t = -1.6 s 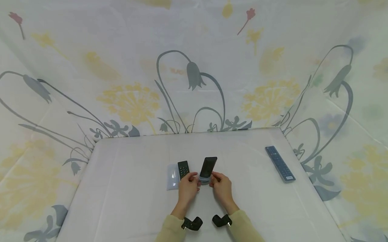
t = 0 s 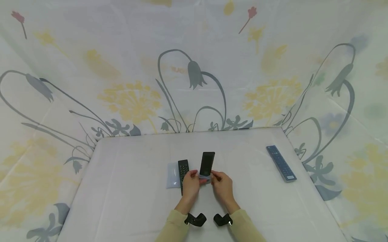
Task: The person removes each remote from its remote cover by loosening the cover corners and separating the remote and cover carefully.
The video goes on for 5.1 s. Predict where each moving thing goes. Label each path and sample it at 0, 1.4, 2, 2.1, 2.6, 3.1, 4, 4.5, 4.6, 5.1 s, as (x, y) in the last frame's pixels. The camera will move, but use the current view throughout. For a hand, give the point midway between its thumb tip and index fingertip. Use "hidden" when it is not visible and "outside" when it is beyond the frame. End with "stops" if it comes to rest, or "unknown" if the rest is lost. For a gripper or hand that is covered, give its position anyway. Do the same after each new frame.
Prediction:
black remote control: (207, 165) (218, 166) (218, 166) (217, 166) (217, 165) (221, 166) (224, 166) (226, 166) (227, 166) (230, 165)
translucent pale blue remote cover: (205, 178) (205, 169) stops
right hand: (213, 173) (212, 168) (213, 167) (212, 168) (212, 167) (215, 166) (218, 167) (220, 166) (221, 165) (225, 165)

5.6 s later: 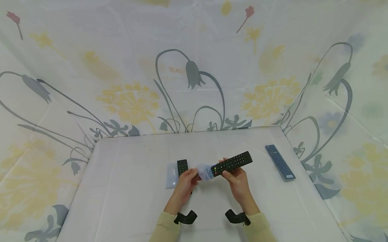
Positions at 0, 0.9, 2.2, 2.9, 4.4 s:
black remote control: (229, 165) (228, 164) (226, 165) (227, 165) (243, 161)
translucent pale blue remote cover: (204, 172) (207, 179) (205, 181) (205, 180) (194, 175)
left hand: (200, 170) (206, 173) (204, 173) (203, 172) (191, 169)
right hand: (224, 164) (224, 164) (222, 165) (223, 165) (240, 159)

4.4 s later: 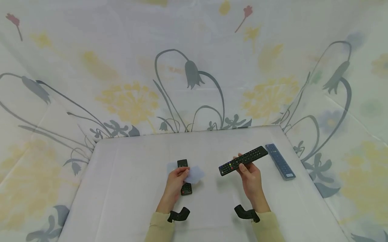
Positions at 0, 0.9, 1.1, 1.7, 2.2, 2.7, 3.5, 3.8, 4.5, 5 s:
black remote control: (243, 161) (231, 168) (228, 171) (222, 175) (221, 178) (213, 179) (211, 178) stops
translucent pale blue remote cover: (194, 175) (196, 171) (195, 171) (202, 177) (201, 180) (200, 179) (197, 176) stops
left hand: (191, 169) (194, 170) (195, 171) (198, 174) (198, 175) (199, 175) (194, 173) (194, 173) (193, 172) (190, 172)
right hand: (240, 158) (230, 166) (227, 169) (223, 173) (221, 175) (217, 176) (217, 177) (214, 177) (220, 175) (244, 167)

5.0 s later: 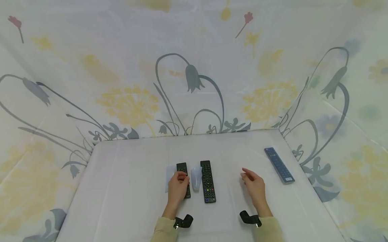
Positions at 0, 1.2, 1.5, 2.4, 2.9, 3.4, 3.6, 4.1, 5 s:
remote in a blue silicone cover: (279, 165) (279, 164) (279, 164) (265, 167) (240, 166) (221, 173) (216, 176) (210, 179) (214, 177)
left hand: (190, 175) (181, 174) (175, 174) (183, 171) (191, 172) (196, 171) (197, 170) (196, 171) (199, 175)
right hand: (244, 170) (286, 168) (286, 171) (274, 172) (251, 172) (235, 178) (231, 180) (226, 182) (233, 173)

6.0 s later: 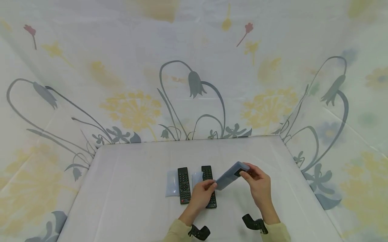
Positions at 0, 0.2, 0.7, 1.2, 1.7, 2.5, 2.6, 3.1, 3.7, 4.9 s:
left hand: (219, 183) (221, 181) (228, 172) (232, 169) (231, 170) (227, 170) (227, 171) (229, 171) (228, 169) (224, 170)
right hand: (243, 168) (241, 169) (236, 173) (234, 172) (234, 172) (232, 171) (232, 171) (233, 170) (234, 169) (231, 170)

